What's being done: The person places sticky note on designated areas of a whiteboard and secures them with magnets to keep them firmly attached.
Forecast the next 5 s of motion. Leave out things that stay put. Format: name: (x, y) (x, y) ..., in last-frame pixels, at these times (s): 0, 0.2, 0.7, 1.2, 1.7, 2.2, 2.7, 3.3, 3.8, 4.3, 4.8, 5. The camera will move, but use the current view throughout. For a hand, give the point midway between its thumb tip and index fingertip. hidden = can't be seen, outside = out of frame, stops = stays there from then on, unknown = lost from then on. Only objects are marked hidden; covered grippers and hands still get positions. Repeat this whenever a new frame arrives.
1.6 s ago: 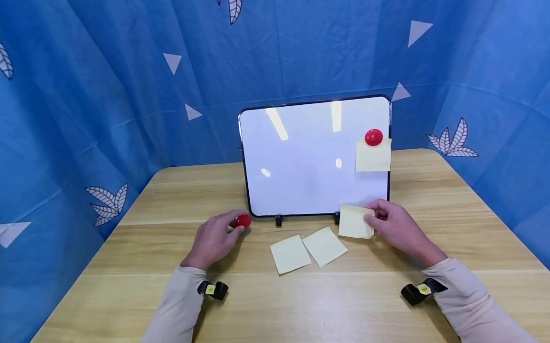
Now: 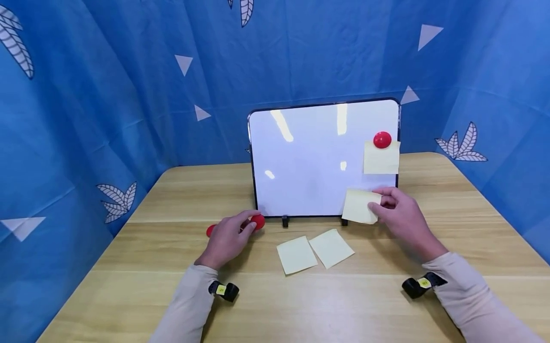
pale yellow sticky note: (362, 207) (360, 203) (357, 194) (353, 187) (351, 182) (349, 179) stops
round red magnet: (257, 222) (258, 222) (261, 221) (263, 223) (266, 224) (265, 224) (265, 225) (274, 225) (281, 217) (287, 207) (294, 199) (297, 194)
left hand: (255, 221) (255, 220) (257, 219) (260, 221) (262, 223) (261, 223) (262, 224) (271, 224) (278, 215) (283, 204) (290, 196) (292, 190)
right hand: (368, 199) (368, 197) (364, 187) (358, 181) (357, 174) (360, 169) (357, 175) stops

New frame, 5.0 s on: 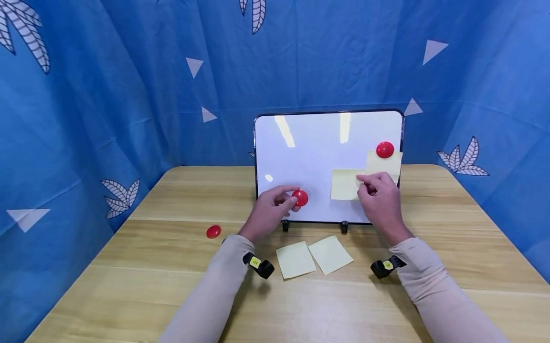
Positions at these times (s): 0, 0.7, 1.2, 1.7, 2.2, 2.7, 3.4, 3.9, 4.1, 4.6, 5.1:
round red magnet: (300, 198) (310, 189) (319, 187) (325, 186) (328, 184) (334, 180) (341, 175) (343, 173) (342, 169) (347, 169) (349, 170)
left hand: (295, 194) (306, 187) (314, 185) (321, 185) (322, 184) (328, 183) (334, 177) (337, 175) (336, 172) (341, 172) (342, 172)

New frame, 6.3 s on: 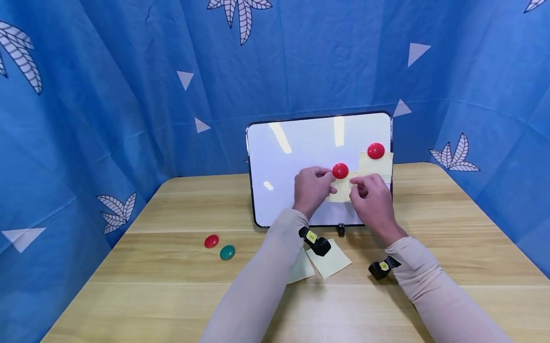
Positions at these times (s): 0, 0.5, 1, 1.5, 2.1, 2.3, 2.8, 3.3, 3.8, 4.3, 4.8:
left hand: (331, 173) (332, 174) (330, 174) (326, 187) (309, 207) (305, 212) (297, 222) (288, 224) (274, 230) (261, 238) (247, 234)
right hand: (349, 186) (349, 186) (349, 186) (352, 188) (352, 196) (352, 200) (347, 211) (338, 230) (333, 244) (331, 245) (332, 250)

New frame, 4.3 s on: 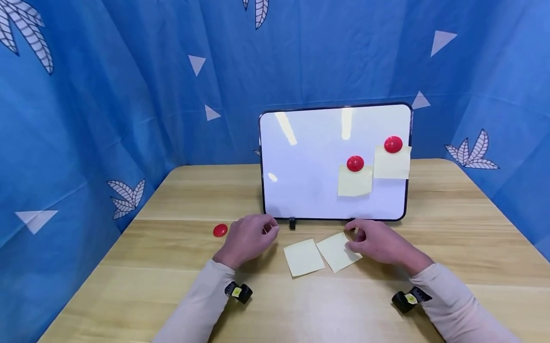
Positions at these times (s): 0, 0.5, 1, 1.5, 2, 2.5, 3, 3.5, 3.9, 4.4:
pale yellow sticky note: (339, 252) (339, 252) (340, 251) (341, 253) (341, 252) (340, 251) (342, 242) (344, 224) (343, 221) (344, 219)
left hand: (272, 230) (257, 226) (247, 224) (242, 229) (242, 233) (245, 237) stops
right hand: (342, 240) (344, 245) (344, 242) (348, 245) (349, 245) (351, 243) (353, 233) (356, 221) (354, 216) (355, 215)

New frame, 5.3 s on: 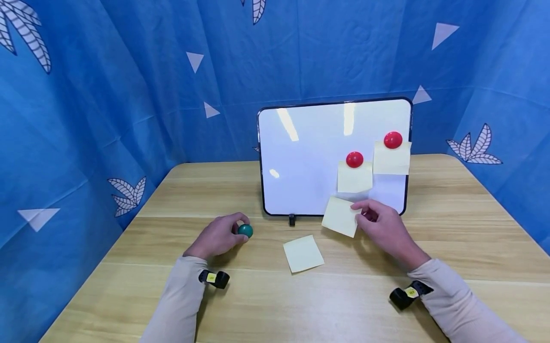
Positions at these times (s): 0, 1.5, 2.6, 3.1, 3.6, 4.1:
pale yellow sticky note: (341, 216) (336, 209) (325, 187) (321, 180) (318, 181) (316, 180)
left hand: (245, 233) (248, 228) (249, 228) (249, 227) (249, 227) (252, 222)
right hand: (352, 213) (347, 202) (335, 180) (332, 175) (327, 175) (325, 175)

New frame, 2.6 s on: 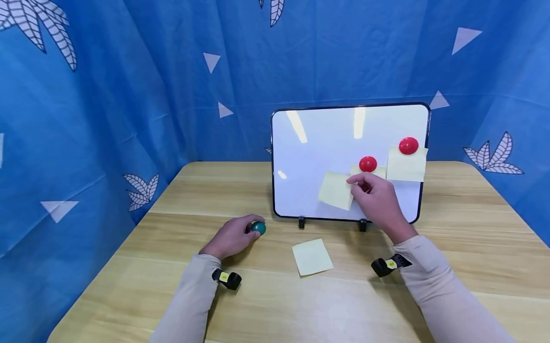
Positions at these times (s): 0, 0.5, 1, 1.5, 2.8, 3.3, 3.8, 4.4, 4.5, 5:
pale yellow sticky note: (337, 191) (333, 183) (329, 184) (328, 183) (332, 181) stops
round green magnet: (258, 228) (258, 229) (258, 228) (261, 224) (272, 220) (274, 209) (287, 194) (301, 184) (304, 183) (312, 179)
left hand: (258, 228) (259, 228) (258, 227) (262, 223) (270, 218) (272, 207) (285, 191) (297, 180) (300, 180) (307, 175)
right hand: (347, 184) (344, 178) stops

